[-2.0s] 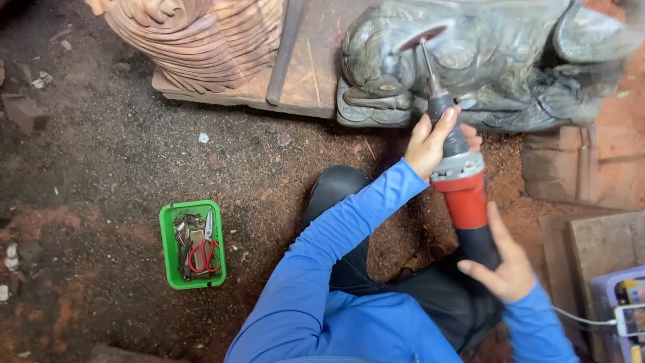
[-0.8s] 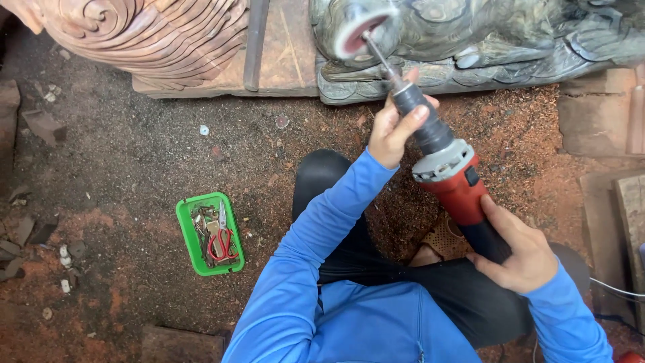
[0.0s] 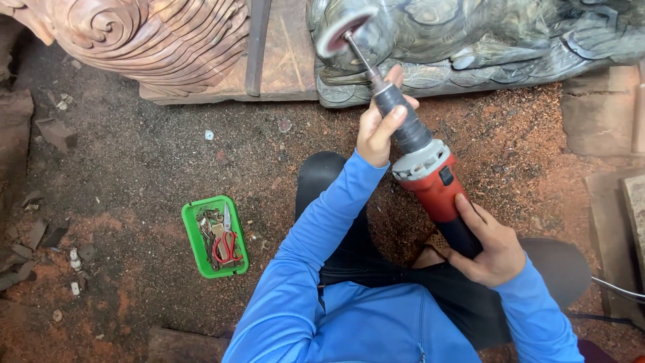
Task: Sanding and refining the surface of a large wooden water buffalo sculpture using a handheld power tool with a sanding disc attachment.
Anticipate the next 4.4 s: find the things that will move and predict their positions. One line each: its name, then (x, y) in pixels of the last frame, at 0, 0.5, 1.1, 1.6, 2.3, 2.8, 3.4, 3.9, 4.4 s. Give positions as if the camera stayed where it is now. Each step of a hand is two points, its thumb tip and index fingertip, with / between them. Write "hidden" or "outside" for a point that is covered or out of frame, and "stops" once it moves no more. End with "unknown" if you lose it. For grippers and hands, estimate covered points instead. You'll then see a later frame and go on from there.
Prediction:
red and black die grinder with sanding disc: (423, 164) (422, 166) (413, 175) (411, 182) (403, 178) (400, 182) (387, 181) (382, 171) (386, 163)
left hand: (403, 111)/(416, 105) (403, 110)/(417, 109) (391, 125)/(405, 123) (393, 132)/(404, 129) (376, 129)/(391, 129) (374, 137)/(377, 116) (364, 133)/(366, 115) (373, 131)/(369, 129) (387, 135)/(362, 109)
right hand: (452, 252)/(461, 198) (447, 255)/(461, 201) (441, 260)/(453, 209) (434, 260)/(446, 215) (440, 253)/(444, 206) (435, 257)/(436, 209) (421, 255)/(420, 205) (399, 218)/(414, 173) (388, 196)/(401, 173)

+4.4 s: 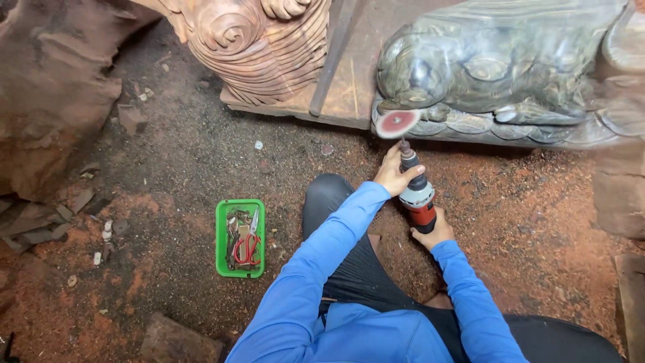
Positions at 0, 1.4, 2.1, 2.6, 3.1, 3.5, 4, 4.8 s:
red and black die grinder with sanding disc: (417, 196) (415, 204) (410, 208) (414, 211) (423, 218) (445, 227) (445, 225) (422, 208)
left hand: (424, 167)/(404, 143) (402, 157)/(410, 150) (394, 161)/(405, 149) (396, 166)/(408, 168) (409, 171)/(415, 153) (442, 182)/(445, 180) (443, 181)/(444, 169) (421, 168)/(420, 164)
right hand: (412, 229)/(428, 211) (432, 288)/(439, 223) (430, 291)/(434, 228) (436, 298)/(441, 235) (438, 299)/(448, 245) (450, 300)/(464, 255) (453, 296)/(464, 251) (433, 260)/(447, 216)

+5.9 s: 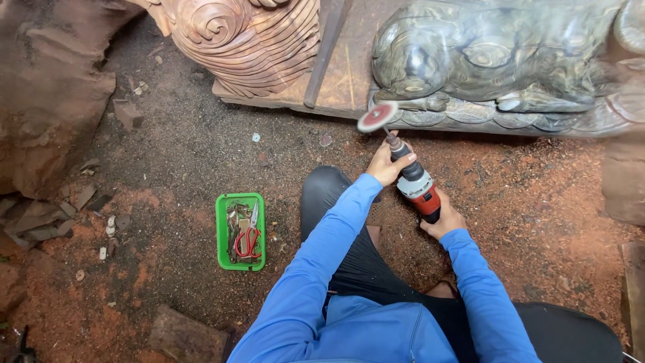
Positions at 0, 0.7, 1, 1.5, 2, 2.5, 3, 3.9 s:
red and black die grinder with sanding disc: (415, 186) (415, 184) (425, 189) (445, 193) stops
left hand: (415, 155)/(407, 137) (416, 154)/(402, 131) (435, 160)/(428, 140) (462, 163)/(455, 141) (456, 162)/(448, 135) (450, 164)/(440, 136) (459, 166)/(447, 137) (459, 162)/(447, 133)
right hand: (421, 222)/(435, 189) (419, 221)/(433, 189) (423, 223)/(441, 193) (436, 229)/(457, 200) (444, 229)/(461, 198) stops

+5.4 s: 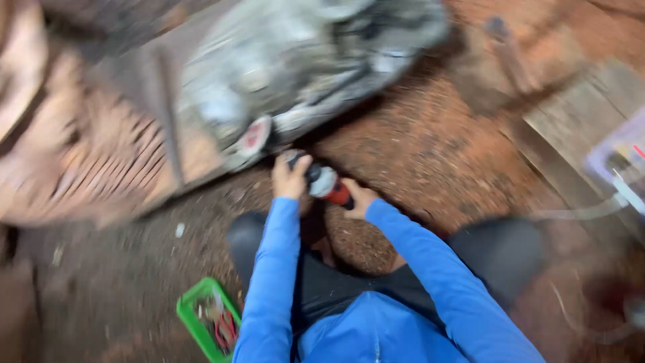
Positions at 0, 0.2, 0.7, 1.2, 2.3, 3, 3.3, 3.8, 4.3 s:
red and black die grinder with sanding disc: (322, 182) (320, 179) (320, 179) (318, 182) (309, 188) (290, 196) (273, 198) (262, 193) (254, 189)
left hand: (308, 155)/(297, 151) (301, 153)/(293, 146) (299, 152)/(288, 140) (295, 155)/(285, 144) (287, 162)/(282, 157) (261, 159)/(270, 156) (239, 159)/(254, 153) (225, 152)/(247, 144) (223, 143)/(239, 140)
right hand: (343, 214)/(342, 182) (345, 212)/(342, 178) (348, 214)/(341, 178) (348, 215)/(339, 180) (338, 216)/(331, 183) (327, 245)/(318, 190) (309, 255)/(302, 194) (297, 254)/(291, 191) (287, 251)/(279, 189)

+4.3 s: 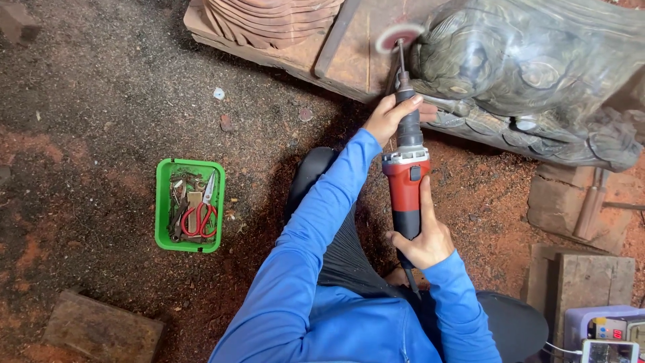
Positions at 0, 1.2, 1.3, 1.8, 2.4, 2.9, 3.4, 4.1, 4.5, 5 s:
red and black die grinder with sanding disc: (406, 159) (392, 193) (390, 190) (384, 189) (396, 196) (408, 201) (422, 205) (424, 207) (427, 202) (424, 200)
left hand: (426, 99)/(429, 104) (418, 145)/(415, 137) (417, 145)/(414, 133) (412, 144)/(412, 129) (410, 140)/(407, 124) (418, 143)/(414, 125) (437, 151)/(434, 144) (447, 160)/(439, 157) (448, 156)/(439, 152) (445, 156)/(437, 151)
right hand: (391, 235)/(429, 179) (370, 251)/(412, 211) (370, 245)/(409, 208) (360, 246)/(401, 209) (386, 273)/(418, 215) (401, 279)/(430, 218) (409, 276)/(440, 222) (409, 268)/(436, 223) (415, 259)/(442, 216) (411, 251)/(437, 212)

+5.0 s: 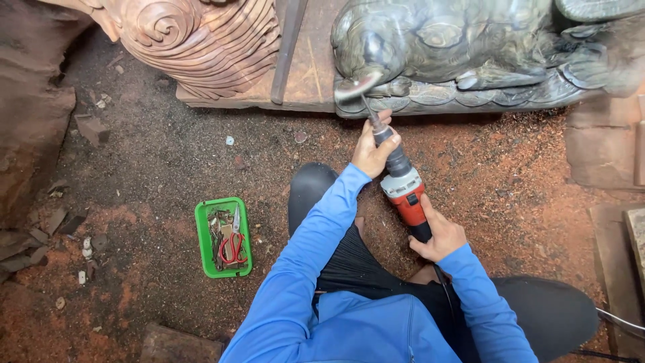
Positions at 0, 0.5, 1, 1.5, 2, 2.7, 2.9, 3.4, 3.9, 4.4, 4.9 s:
red and black die grinder with sanding disc: (402, 185) (399, 181) (490, 185) (492, 190) (478, 185) (412, 143) (399, 147) (391, 145) (376, 143) (391, 157) (404, 152)
left hand: (399, 137)/(396, 135) (395, 132)/(386, 107) (388, 96)/(388, 60) (387, 76)/(361, 32) (389, 77)/(357, 41) (404, 99)/(411, 96) (373, 106)/(392, 99) (362, 103)/(384, 95) (351, 100)/(374, 94) (366, 115)/(390, 108) (386, 106)/(407, 95)
right hand: (412, 239)/(423, 194) (413, 234)/(421, 191) (448, 242)/(448, 216) (449, 245)/(449, 216) (439, 241)/(442, 213) (424, 211)/(441, 146) (418, 215)/(432, 149) (406, 212)/(420, 147) (385, 210)/(399, 144) (399, 226)/(418, 162) (406, 223)/(435, 158)

